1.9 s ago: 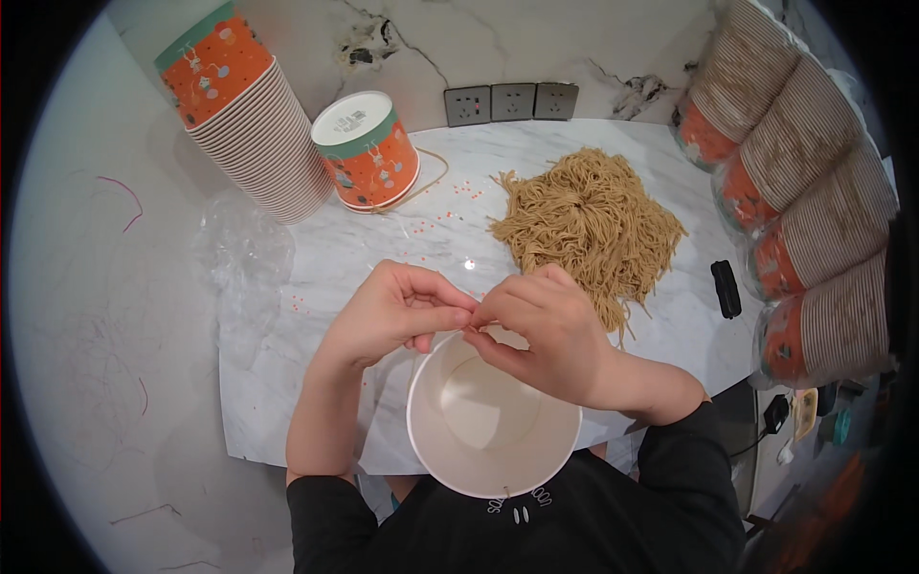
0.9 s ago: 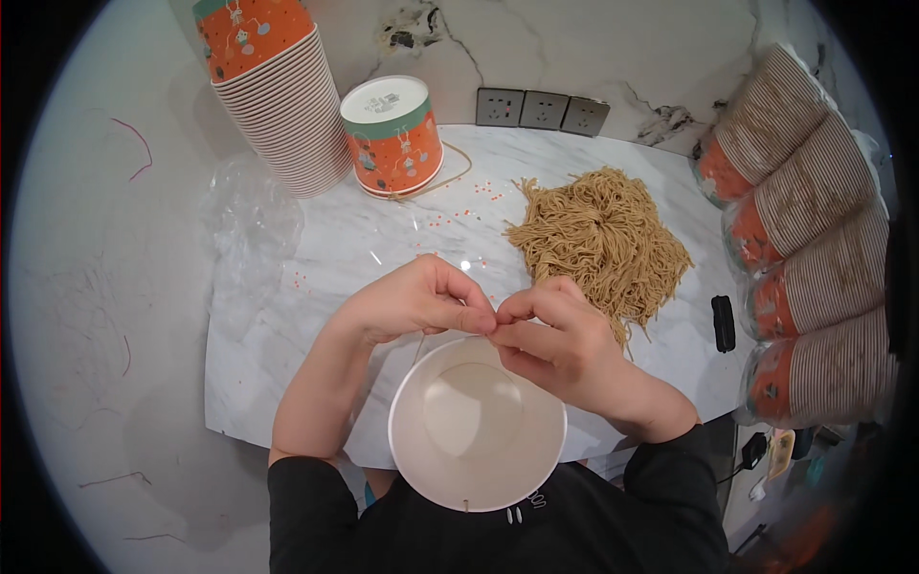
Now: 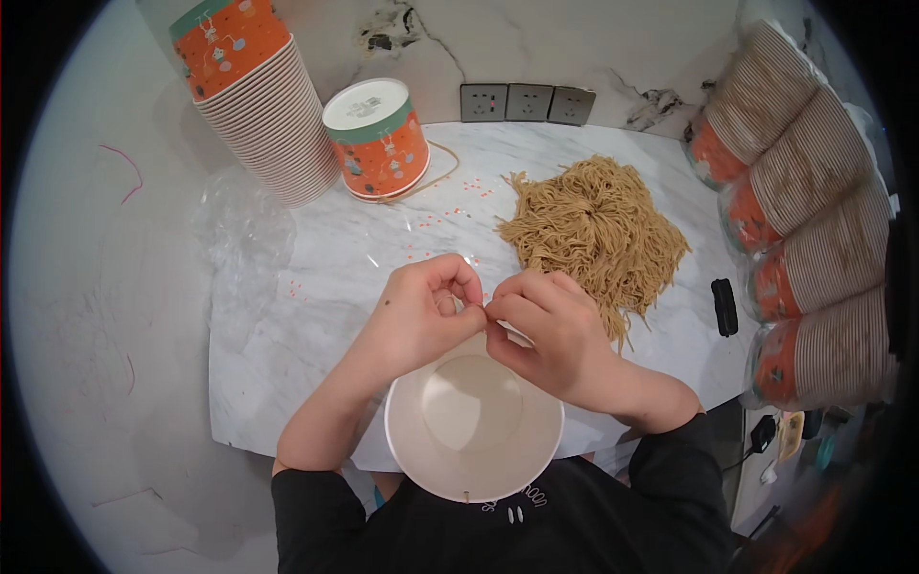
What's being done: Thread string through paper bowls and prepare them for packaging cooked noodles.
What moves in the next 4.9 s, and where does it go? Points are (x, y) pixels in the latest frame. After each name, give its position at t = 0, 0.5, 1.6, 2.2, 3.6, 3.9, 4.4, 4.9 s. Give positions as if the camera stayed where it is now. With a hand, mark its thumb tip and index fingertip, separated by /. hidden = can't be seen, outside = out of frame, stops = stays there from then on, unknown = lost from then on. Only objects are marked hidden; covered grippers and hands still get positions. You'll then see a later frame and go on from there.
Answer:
orange paper bowl with string handle: (474, 415) (493, 396) (487, 395) (487, 392) (487, 396) (486, 397) (481, 399) (473, 408)
left hand: (476, 314)/(469, 307) (470, 292)/(468, 287) (471, 302)/(462, 285) (468, 307)/(465, 299) (470, 300)/(464, 291) (474, 287)/(468, 287) (473, 278)/(470, 285) (465, 295)/(467, 272)
right hand: (498, 330)/(497, 317) (494, 292)/(493, 283) (487, 294)/(484, 300) (488, 304)/(489, 302) (489, 307)/(493, 303) (483, 317)/(492, 307) (492, 320)/(500, 316) (500, 309)/(481, 301)

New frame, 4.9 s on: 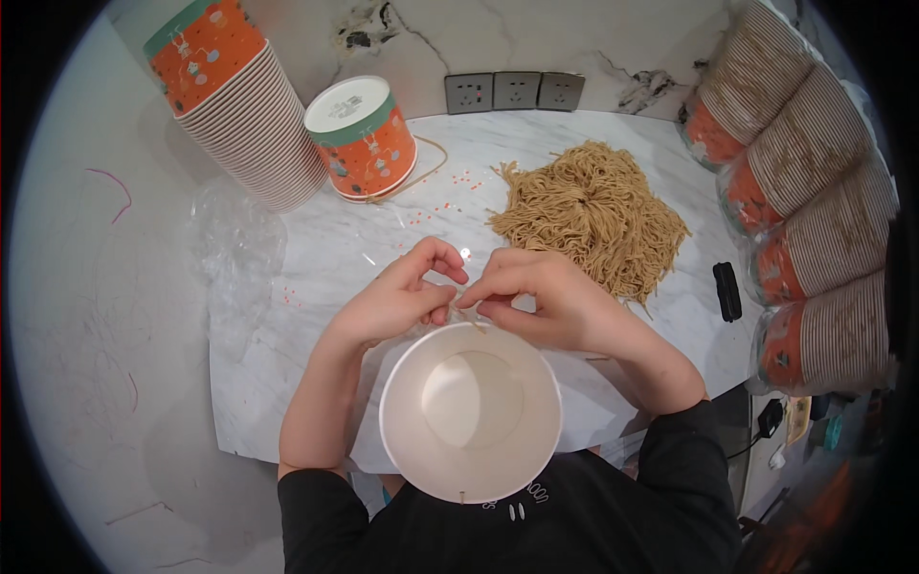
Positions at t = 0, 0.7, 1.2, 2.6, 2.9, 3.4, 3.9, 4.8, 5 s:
orange paper bowl with string handle: (471, 409) (467, 399) (467, 404) (469, 394) (473, 343) (487, 247) (481, 250) (340, 74) (358, 117)
tan twine handle: (465, 313) (463, 304) (458, 293) (464, 292) (420, 322) (469, 389) (511, 417) (439, 137) (437, 139)
left hand: (458, 293)/(460, 269) (450, 259)/(433, 237) (423, 259)/(426, 255) (425, 266)/(421, 250) (378, 305)/(348, 284) (386, 559)/(410, 529) (395, 384)/(388, 219) (335, 104)/(287, 59) (357, 141)/(312, 96)
right hand: (494, 306)/(473, 300) (466, 288)/(463, 300) (479, 309)/(487, 314) (483, 325)/(507, 313) (511, 273)/(508, 252) (584, 193)/(612, 180) (541, 206)/(544, 196) (390, 59)/(389, 65) (398, 104)/(398, 121)

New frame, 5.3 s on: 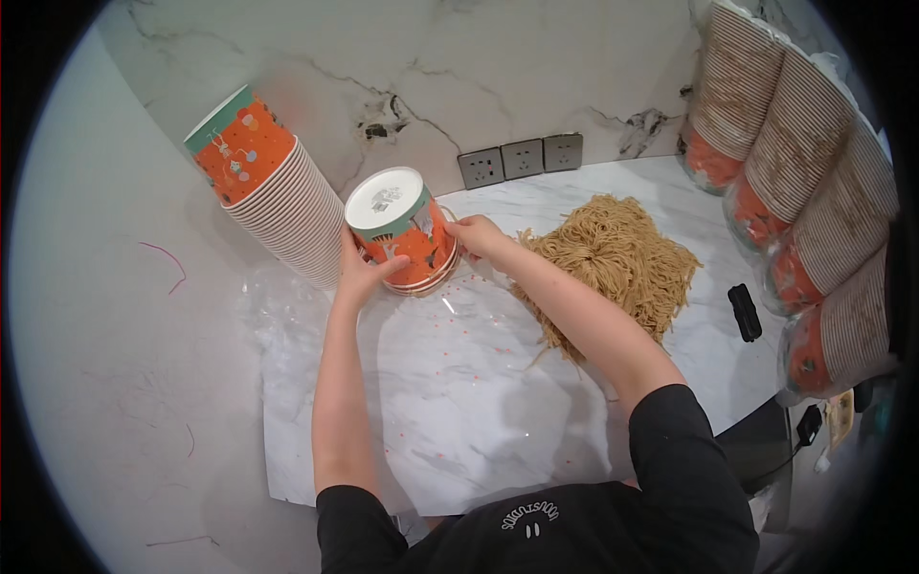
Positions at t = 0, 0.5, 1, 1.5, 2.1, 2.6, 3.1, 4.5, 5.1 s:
orange paper bowl with string handle: (401, 230) (398, 236) (405, 229) (409, 218) (405, 221) (400, 217) (388, 223) (382, 241) (386, 229)
nested orange bowls with string handles: (424, 284) (418, 297) (422, 291) (423, 277) (424, 277) (422, 272) (414, 276) (407, 293) (416, 278)
tan twine handle: (452, 220) (455, 222) hidden hidden (457, 257) (458, 246) (454, 253) (444, 264) (448, 253)
left hand: (404, 259)/(357, 217) (398, 283)/(349, 230) (416, 302)/(367, 251) (418, 292)/(372, 255) (227, 137)/(196, 119) (413, 240)/(357, 205) (398, 235)/(349, 209) (398, 257)/(337, 229) (405, 239)/(327, 214)
right hand: (439, 223)/(444, 241) (431, 284)/(448, 217) (412, 279)/(454, 209) (421, 258)/(460, 198) (456, 301)/(463, 286) (464, 241)/(460, 233) (470, 256)/(460, 253) (464, 260)/(458, 256) (465, 260)/(458, 248)

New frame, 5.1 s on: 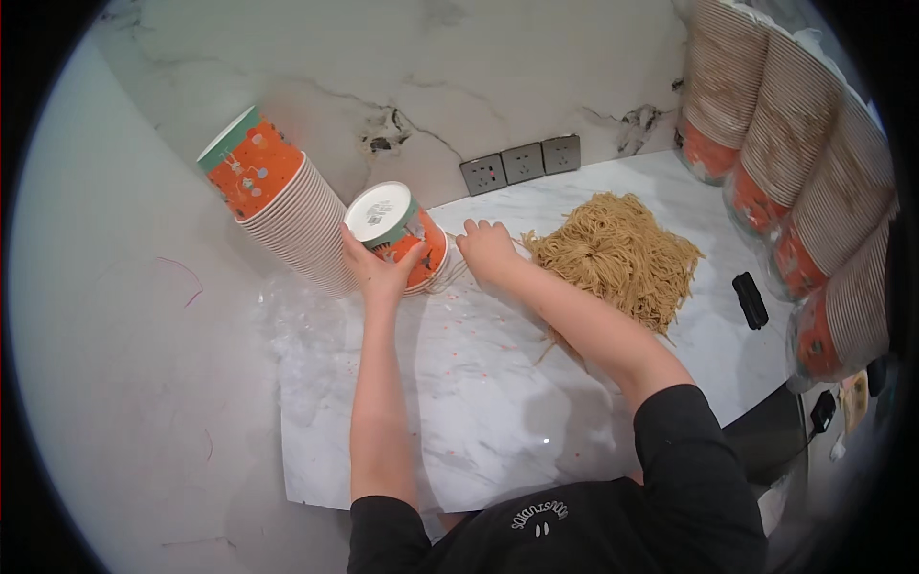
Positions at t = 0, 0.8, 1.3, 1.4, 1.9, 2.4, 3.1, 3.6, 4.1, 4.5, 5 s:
orange paper bowl with string handle: (396, 235) (376, 255) stops
orange Halloween paper bowl: (250, 162) (250, 162) (218, 162) (209, 141) (92, 188) (402, 379) (306, 448) (434, 270) (440, 336) (431, 350) (484, 290)
orange Halloween paper bowl: hidden hidden hidden hidden hidden hidden hidden hidden hidden (294, 434) (344, 418)
orange Halloween paper bowl: hidden hidden hidden hidden hidden hidden hidden (323, 406) (293, 405) (200, 453) hidden
orange Halloween paper bowl: hidden hidden hidden hidden hidden hidden hidden hidden hidden (274, 434) (313, 303)
short stack of orange paper bowls: hidden (269, 219) (255, 203) (251, 183) (185, 251) (408, 458) (409, 400) (400, 452) (385, 445) (280, 458) (280, 458)
left hand: (417, 245)/(341, 225) (295, 209)/(216, 233) (281, 193)/(209, 205) (273, 174)/(198, 190) (227, 227)/(109, 253) (448, 444)/(350, 436) (411, 443)/(323, 441) (389, 456)/(295, 446) (364, 446)/(278, 450) (282, 491)/(240, 467) (305, 432)/(360, 382)
right hand: (475, 264)/(468, 253) (317, 229)/(333, 200) (265, 144)/(269, 148) (256, 125)/(260, 127) (202, 247)/(222, 125) (416, 444)/(445, 313) (351, 493)/(318, 368) (427, 351)/(523, 212) (451, 382)/(481, 281) (498, 312)/(444, 338) (516, 352)/(476, 383)

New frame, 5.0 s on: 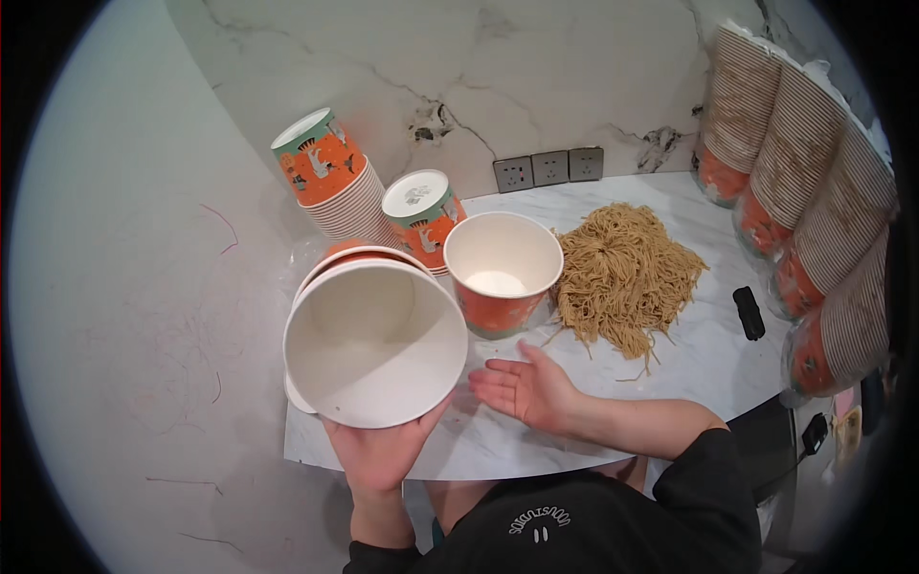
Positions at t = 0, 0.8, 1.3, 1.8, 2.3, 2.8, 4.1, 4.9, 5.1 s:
orange paper bowl with string handle: (424, 217) (424, 217) (424, 217) (424, 217) (424, 217) (424, 217) (472, 198) (471, 187) (471, 187)
orange Halloween paper bowl: (503, 273) (503, 273) (503, 273) (477, 248) (471, 299) (490, 261) stops
orange Halloween paper bowl: (376, 342) (383, 314) (441, 338) (443, 412) (443, 412) (443, 412) (443, 412) (454, 364) (464, 362)
orange Halloween paper bowl: (352, 254) (315, 274) (298, 283) (284, 281) (304, 401) hidden (365, 389) (355, 341) (355, 341)
left hand: (323, 374)/(382, 335) (309, 349)/(346, 317) (270, 316)/(321, 286) (264, 330)/(305, 299) (271, 480)/(298, 433) unknown
right hand: (526, 331)/(486, 360) (483, 285)/(464, 224) (492, 336)/(476, 318) (486, 317)/(471, 285) (499, 299)/(503, 291) (459, 182)/(458, 174) (515, 190)/(515, 191) (493, 408)/(487, 374) (564, 311)/(559, 298)

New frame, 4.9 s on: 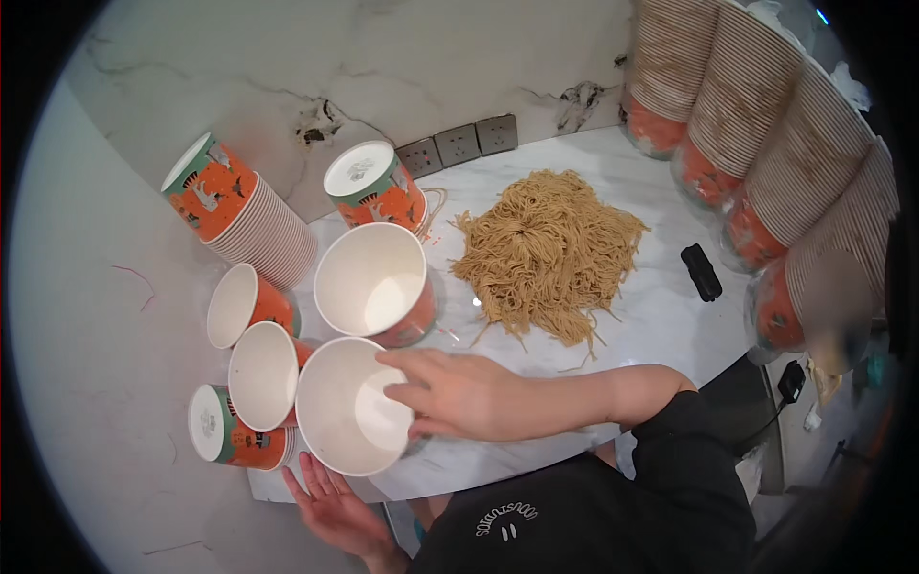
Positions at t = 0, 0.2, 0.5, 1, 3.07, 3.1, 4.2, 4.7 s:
orange Halloween paper bowl: (359, 406) (369, 402) (369, 402) (369, 402) (449, 345) (450, 343) (417, 368) (448, 321)
tan twine piece: (484, 329) (484, 329) (478, 334) (474, 343) (421, 331) (421, 330) (416, 320) (415, 303)
left hand: (295, 492)/(295, 459) (395, 483)/(340, 463) (434, 434)/(444, 413) (452, 565)/(415, 545) (418, 364)/(415, 307) (419, 364)/(415, 308) (426, 368)/(419, 309) (419, 352)/(386, 300)
right hand: (422, 432)/(408, 397) (482, 314)/(475, 298) (509, 333)/(506, 331) (498, 341)/(498, 334) (452, 333)/(435, 319) (453, 333)/(433, 319) (442, 326)/(425, 310) (442, 309)/(426, 294)

